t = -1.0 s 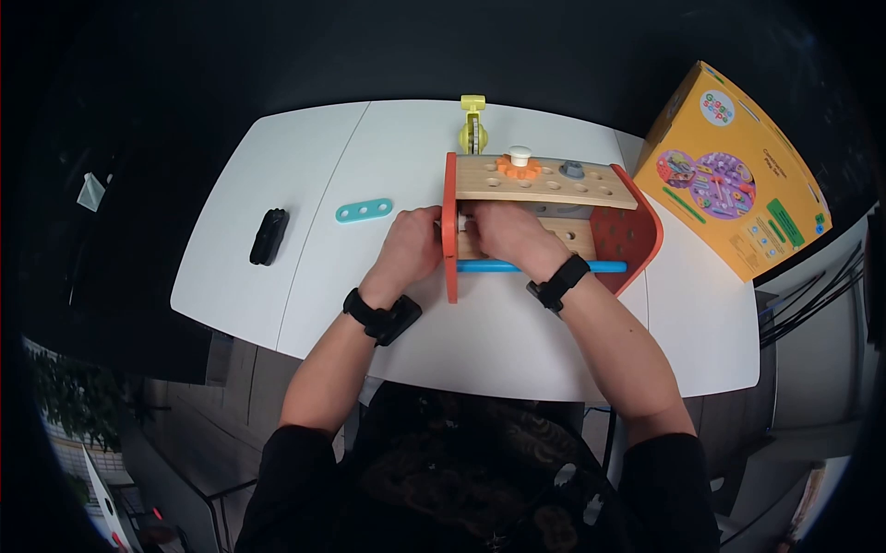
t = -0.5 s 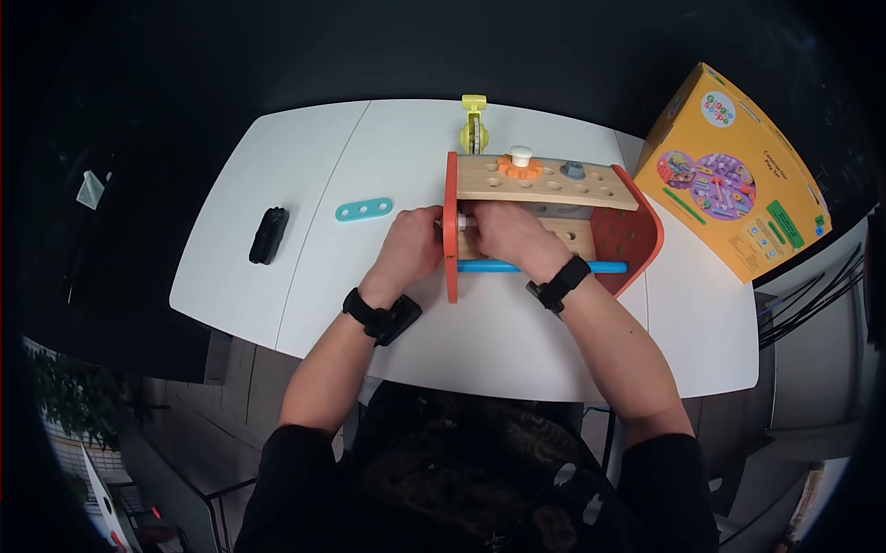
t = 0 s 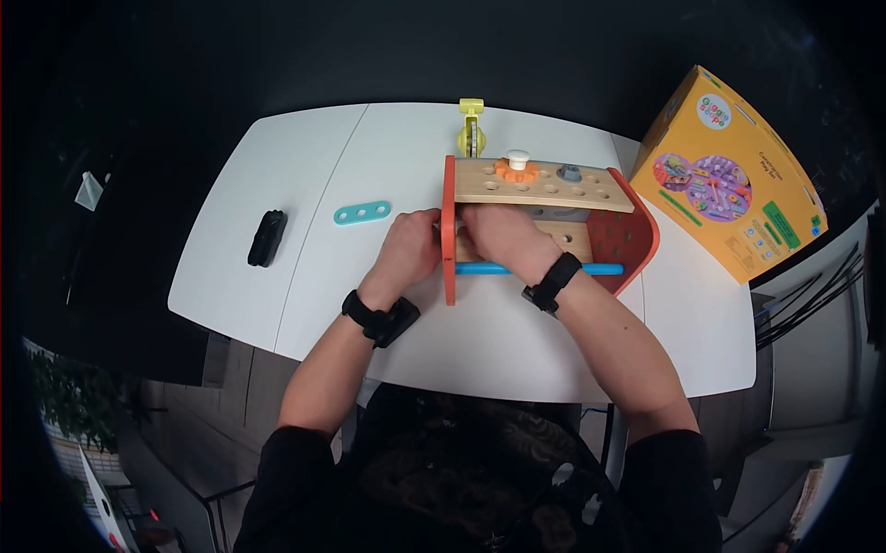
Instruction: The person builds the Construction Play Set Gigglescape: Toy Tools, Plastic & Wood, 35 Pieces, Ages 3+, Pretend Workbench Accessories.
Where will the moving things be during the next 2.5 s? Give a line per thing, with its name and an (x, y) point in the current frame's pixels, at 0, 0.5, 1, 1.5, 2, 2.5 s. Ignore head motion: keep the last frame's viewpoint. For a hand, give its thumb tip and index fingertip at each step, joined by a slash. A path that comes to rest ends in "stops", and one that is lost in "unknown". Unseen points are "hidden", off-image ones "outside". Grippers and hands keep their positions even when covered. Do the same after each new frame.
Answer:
wooden toy workbench with red sides: (540, 224) (540, 224) (540, 224) (533, 207) (539, 189) (539, 189)
left hand: (452, 236)/(449, 223) (444, 226)/(442, 219) (427, 157)/(442, 192) (438, 157)/(452, 176) (443, 198)/(450, 150) (446, 217)/(451, 150)
right hand: (469, 225)/(471, 222) (489, 229)/(489, 221) (685, 187)/(668, 170) (636, 182)/(607, 191) (617, 234)/(626, 171) (610, 246)/(632, 165)

